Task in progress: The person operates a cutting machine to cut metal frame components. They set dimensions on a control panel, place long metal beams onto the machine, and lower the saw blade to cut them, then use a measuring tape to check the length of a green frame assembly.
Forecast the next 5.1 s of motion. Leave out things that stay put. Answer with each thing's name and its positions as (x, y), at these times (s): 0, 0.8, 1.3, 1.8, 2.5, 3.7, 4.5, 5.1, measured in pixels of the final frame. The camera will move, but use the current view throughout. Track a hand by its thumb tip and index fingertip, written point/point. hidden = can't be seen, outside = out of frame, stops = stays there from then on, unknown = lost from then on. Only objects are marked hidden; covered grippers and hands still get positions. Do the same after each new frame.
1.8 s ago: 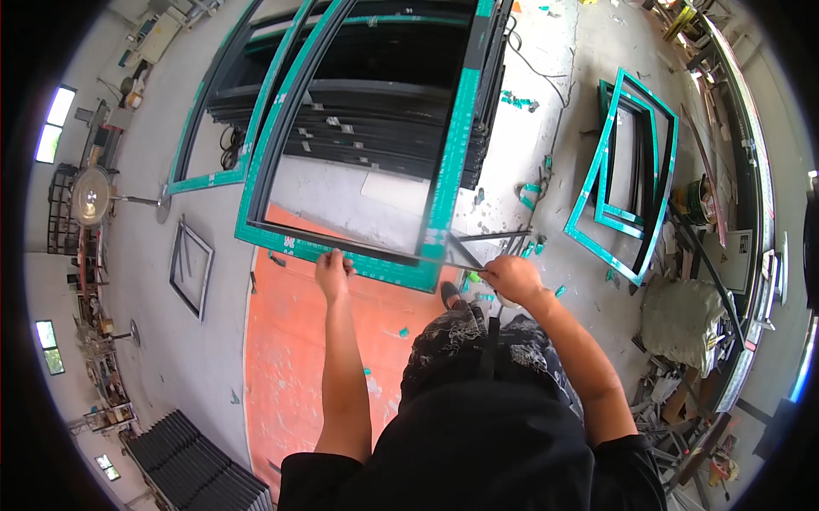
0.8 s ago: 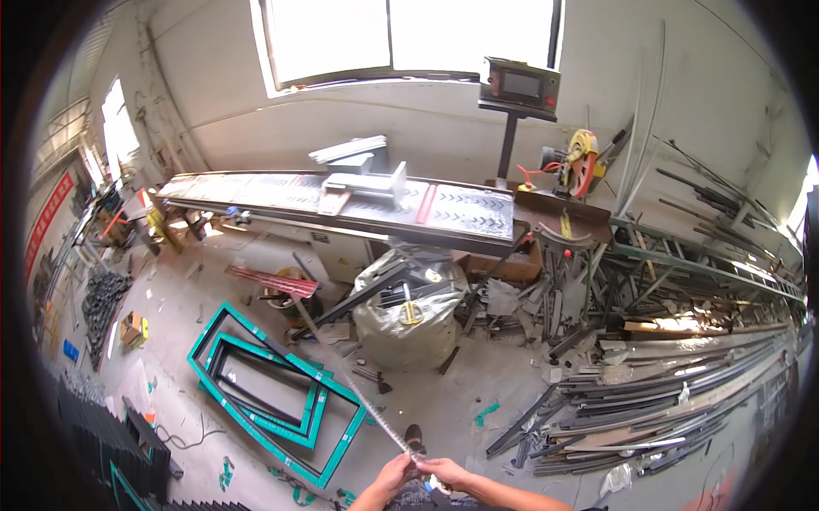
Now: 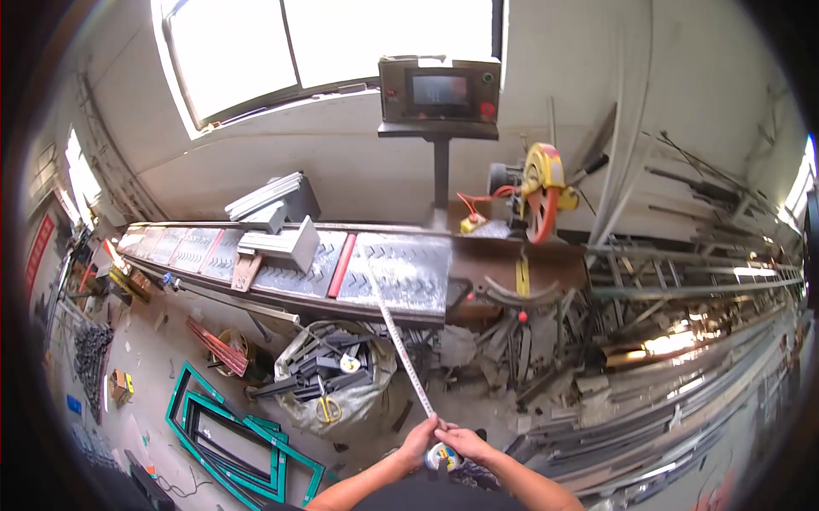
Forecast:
tape measure: (442, 457) (402, 337) (409, 338) (414, 332) (417, 325) (418, 336) (432, 347) hidden
left hand: (434, 417)/(444, 430) (367, 292)/(381, 299) (375, 299)/(388, 302) (382, 291)/(395, 295) (383, 288)/(396, 291) (386, 299)/(400, 304) (400, 305)/(417, 312) (406, 317)/(401, 330)
right hand: (435, 432)/(434, 443) (455, 159)/(458, 143) (467, 122)/(463, 100) (446, 114)/(440, 99) (442, 109)/(437, 90) (462, 118)/(456, 106) (461, 119)/(455, 109) (517, 113)/(512, 103)

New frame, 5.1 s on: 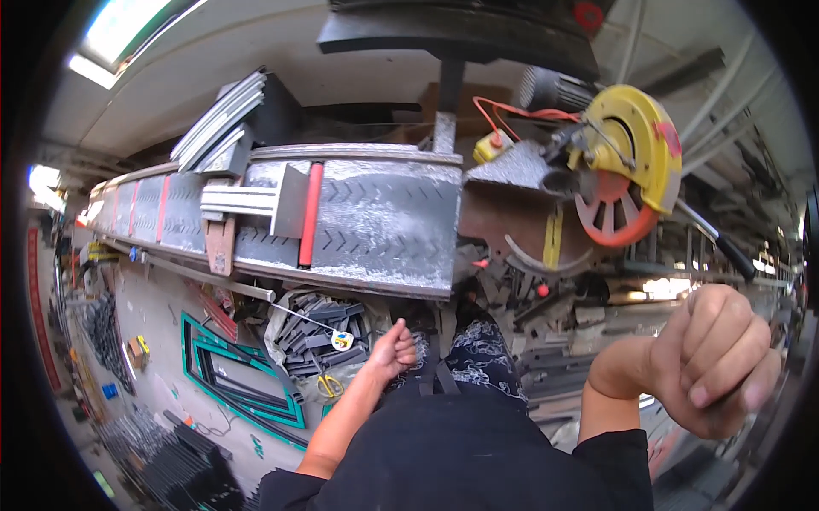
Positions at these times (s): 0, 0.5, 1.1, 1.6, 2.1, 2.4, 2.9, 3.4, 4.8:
tape measure: hidden hidden (497, 346) (439, 327) (452, 342) (452, 357) (327, 378) hidden hidden
dark gray metal profile: hidden hidden (491, 381) (491, 381) (491, 381) (491, 381) (491, 381) (492, 382) (554, 408)
dark gray metal profile: hidden hidden (491, 381) (491, 381) (491, 381) (491, 381) (491, 381) (492, 382) (554, 408)
left hand: (401, 318)/(397, 341) (421, 351)/(413, 367) (470, 395)/(465, 406) (430, 332)/(419, 327) (441, 350)/(436, 338) (429, 371)/(418, 355) (303, 390)/(282, 368) (343, 383)/(340, 370) (510, 394)/(504, 378)
right hand: (730, 403)/(749, 393) (687, 445)/(665, 472) (585, 419)/(578, 426) (450, 380)/(444, 376) (443, 374)/(437, 371) (433, 379)/(428, 378) (450, 389)/(446, 388) (469, 403)/(468, 404) (568, 454)/(563, 448)

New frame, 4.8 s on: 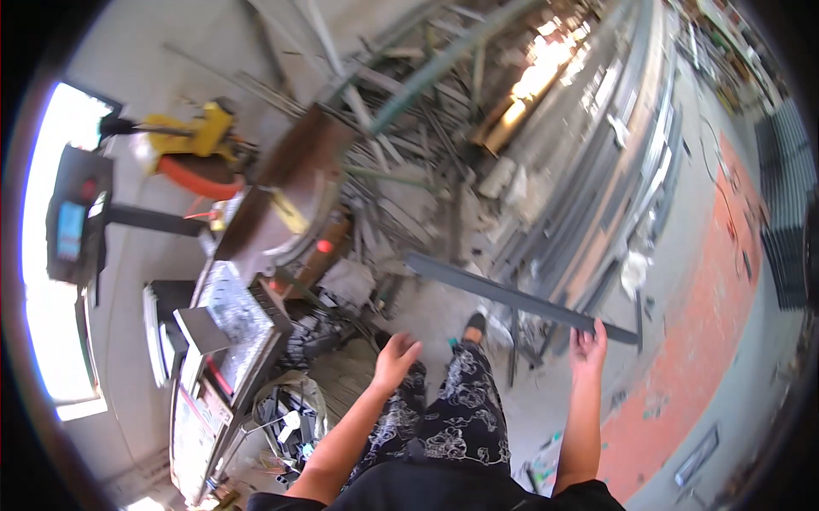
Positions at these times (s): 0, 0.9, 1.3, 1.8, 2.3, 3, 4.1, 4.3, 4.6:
dark gray metal profile: (518, 299) (335, 269) (307, 273) (416, 160) (273, 257) (263, 250) (267, 245) (267, 246) (264, 256)
dark gray metal profile: (518, 299) (335, 277) (307, 273) (416, 160) (273, 257) (263, 250) (267, 245) (267, 246) (264, 256)
left hand: (419, 346)/(407, 335) (204, 317)/(185, 298) (213, 315)/(202, 300) (247, 306)/(235, 295) (250, 296)/(248, 287) (240, 274)/(240, 272) (253, 275)/(243, 272) stops
right hand: (599, 322)/(591, 320) (428, 238)/(422, 247) (375, 216)/(373, 227) (435, 194)/(440, 175) (250, 277)/(250, 275) (305, 281)/(303, 270) (215, 116)/(228, 109) (210, 122)/(217, 111) (219, 122)/(219, 113)

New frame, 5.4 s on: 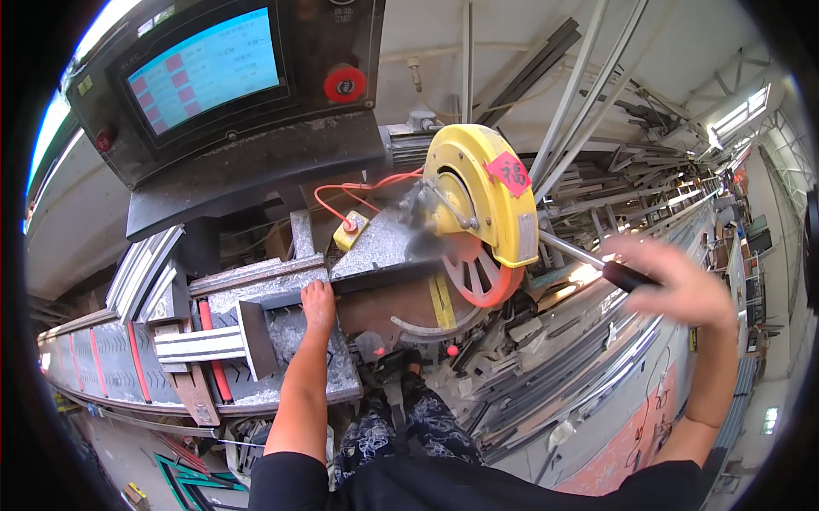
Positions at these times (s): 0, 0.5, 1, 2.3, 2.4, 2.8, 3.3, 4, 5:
dark gray metal profile: (352, 285) (354, 281) (350, 283) (336, 277) (335, 275) (337, 274) (341, 272) (345, 281) (398, 429)
dark gray metal profile: (352, 285) (354, 281) (350, 283) (336, 277) (335, 275) (337, 274) (341, 272) (345, 281) (398, 429)
yellow miter saw head: (480, 198) (479, 256) (465, 262) (453, 262) (453, 260) (450, 262) (446, 262) (479, 253) (489, 189)
left hand: (333, 296)/(327, 289) (333, 289)/(331, 287) (331, 292)/(326, 286) (326, 291)/(317, 281) (324, 291)/(316, 281) (325, 290)/(316, 281) (325, 290)/(317, 280) (332, 292)/(323, 284) (404, 463)/(388, 465)
right hand: (622, 311)/(610, 250) (534, 383)/(540, 375) (508, 384)/(520, 384) (494, 380)/(503, 379) (492, 380)/(501, 379) (489, 378)/(497, 375) (486, 377)/(494, 374) (528, 383)/(540, 380) (449, 265)/(455, 248)

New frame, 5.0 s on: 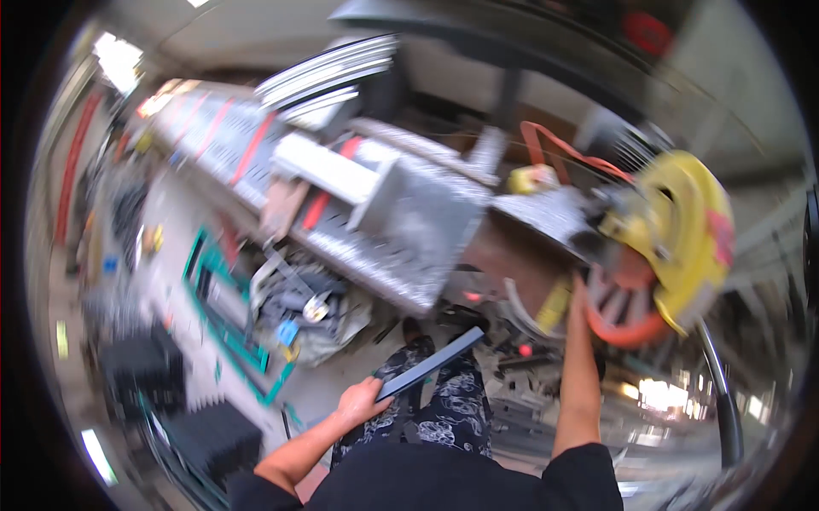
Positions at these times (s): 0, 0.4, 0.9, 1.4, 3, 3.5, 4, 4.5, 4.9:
dark gray metal profile: (416, 372) (389, 408) (276, 456) (213, 494) outside outside outside stops
dark gray metal profile: (416, 372) (394, 406) (291, 445) (220, 483) outside outside stops
short dark metal offcut: hidden (524, 304) (286, 354) hidden hidden hidden hidden hidden hidden
left hand: (392, 401)/(378, 391) (389, 427)/(378, 422) (299, 462)/(293, 459) (229, 484)/(231, 474) outside outside stops
right hand: (576, 277)/(592, 268) (517, 294)/(531, 284) (276, 356)/(276, 336) (241, 478)/(240, 471) outside outside outside stops

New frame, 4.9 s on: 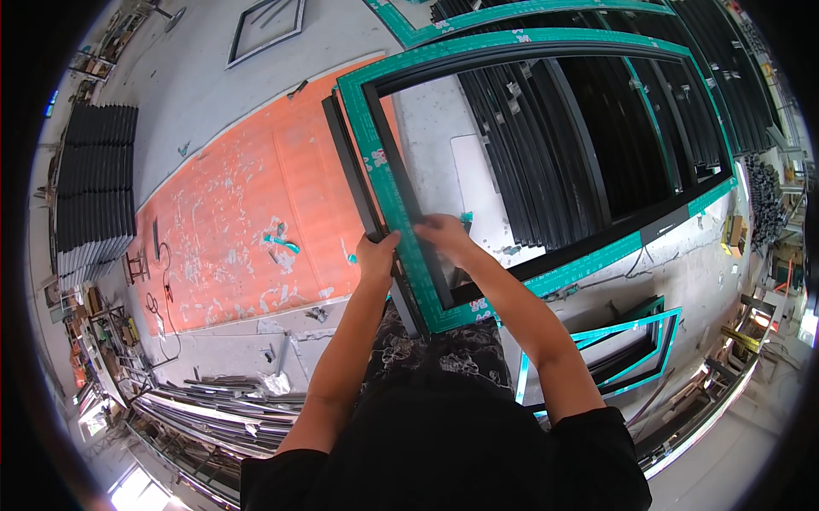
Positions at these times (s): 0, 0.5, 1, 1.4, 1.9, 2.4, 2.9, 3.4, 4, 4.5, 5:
dark gray metal profile: (366, 215) (365, 212) (367, 208) (358, 198) (500, 216) (554, 256) (648, 205) (699, 198) (708, 135) (697, 115) (688, 120)
left hand: (397, 232)/(392, 230) (395, 233)/(389, 232) (398, 228)/(392, 226) (381, 221)/(371, 221) (465, 262)/(451, 245) (519, 286)/(515, 283) (647, 251)/(642, 247) (695, 228)/(693, 229) (707, 153)/(706, 158) (700, 131)/(695, 132) (697, 135)/(690, 134)
right hand: (414, 229)/(417, 224) (412, 231)/(416, 225) (422, 250)/(427, 227) (468, 251)/(468, 246) (500, 288)/(501, 278) (495, 314)/(494, 304) (623, 293)/(625, 284) (694, 269)/(689, 264) (716, 185)/(715, 188) (712, 158)/(709, 157) (714, 153)/(710, 151)

